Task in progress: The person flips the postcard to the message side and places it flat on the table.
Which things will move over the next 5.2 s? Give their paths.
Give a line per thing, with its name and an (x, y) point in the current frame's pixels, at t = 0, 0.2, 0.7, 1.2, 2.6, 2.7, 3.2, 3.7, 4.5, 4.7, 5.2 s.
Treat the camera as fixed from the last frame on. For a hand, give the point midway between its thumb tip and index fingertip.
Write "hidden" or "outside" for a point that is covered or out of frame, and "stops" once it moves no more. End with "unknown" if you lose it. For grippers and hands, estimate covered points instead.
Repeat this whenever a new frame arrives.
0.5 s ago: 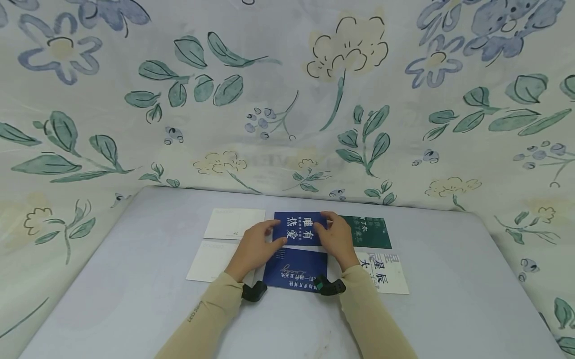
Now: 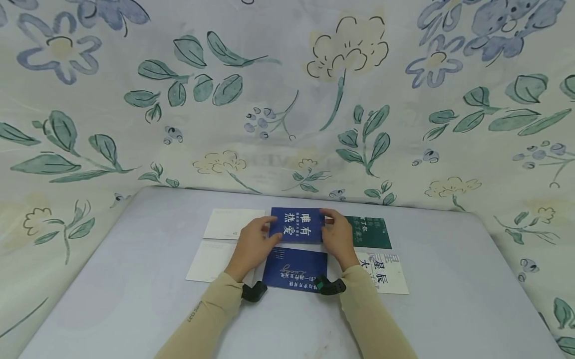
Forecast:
blue postcard with large white characters: (297, 225) (297, 223) (295, 221) (295, 217) (295, 213) (295, 213) (295, 211) (295, 210) (294, 215) stops
left hand: (265, 226) (261, 224) (257, 223) (254, 220) (252, 217) (252, 217) stops

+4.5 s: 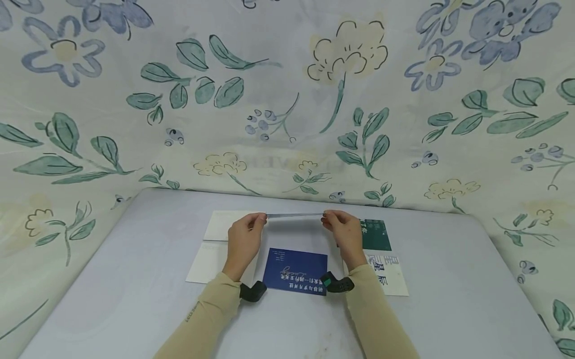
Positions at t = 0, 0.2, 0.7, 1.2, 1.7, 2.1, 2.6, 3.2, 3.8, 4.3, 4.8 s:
left hand: (251, 214) (251, 214) (252, 214) (253, 216) (253, 215) (253, 218) (254, 221) (256, 223) (257, 226) (259, 229) (259, 231)
right hand: (311, 211) (310, 212) (311, 215) (311, 215) (311, 216) (311, 216) (311, 219) (310, 222) (310, 225) stops

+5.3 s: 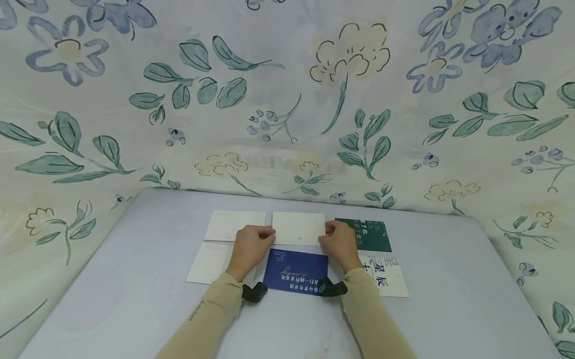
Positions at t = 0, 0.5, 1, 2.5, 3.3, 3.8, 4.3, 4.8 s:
left hand: (261, 232) (262, 234) (262, 234) (259, 235) (261, 249) (262, 255) stops
right hand: (309, 230) (308, 231) (308, 230) (309, 228) (311, 249) (311, 258) stops

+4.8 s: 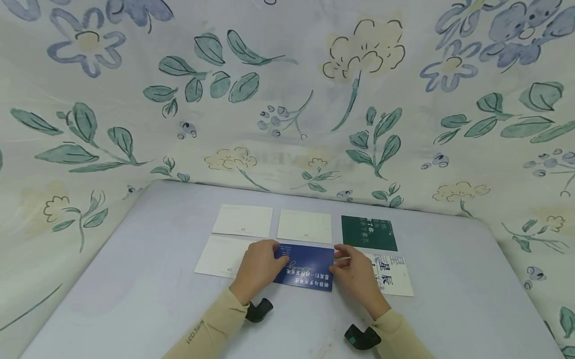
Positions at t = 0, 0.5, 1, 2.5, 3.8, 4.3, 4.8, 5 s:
blue postcard with gold script: (303, 267) (303, 266) (304, 263) (306, 255) (309, 248) stops
left hand: (270, 251) (269, 249) (268, 246) (264, 240) stops

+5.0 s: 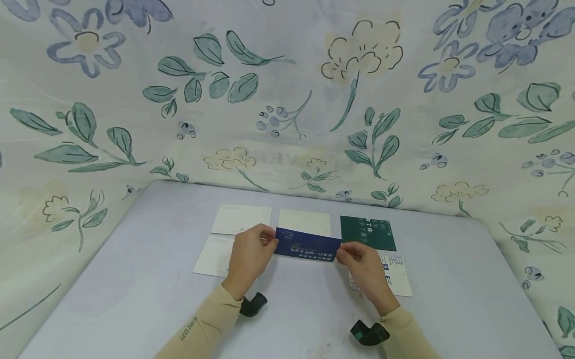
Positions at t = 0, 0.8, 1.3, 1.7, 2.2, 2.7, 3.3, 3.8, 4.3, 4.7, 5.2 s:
blue postcard with gold script: (307, 245) (309, 244) (309, 244) (309, 246) (309, 247) (309, 249) (308, 251) (308, 254) (306, 256) (304, 259) (302, 262)
left hand: (262, 237) (263, 238) (264, 238) (264, 237) (264, 237) (265, 238) (264, 241) (264, 243) (263, 246) (261, 248) (260, 251)

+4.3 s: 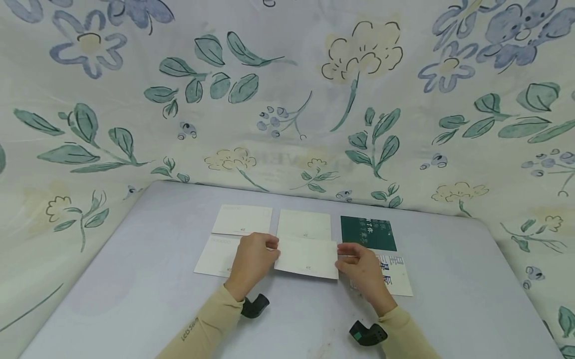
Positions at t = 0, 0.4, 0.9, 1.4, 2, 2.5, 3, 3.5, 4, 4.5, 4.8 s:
left hand: (264, 246) (262, 248) (261, 251) (261, 253) (260, 260) (261, 258) (262, 256) (262, 252) (265, 249) (269, 245) (276, 240)
right hand: (323, 253) (320, 255) (317, 258) (316, 259) (316, 261) (314, 261) (314, 262) (316, 259) (319, 253) (325, 247) (335, 240)

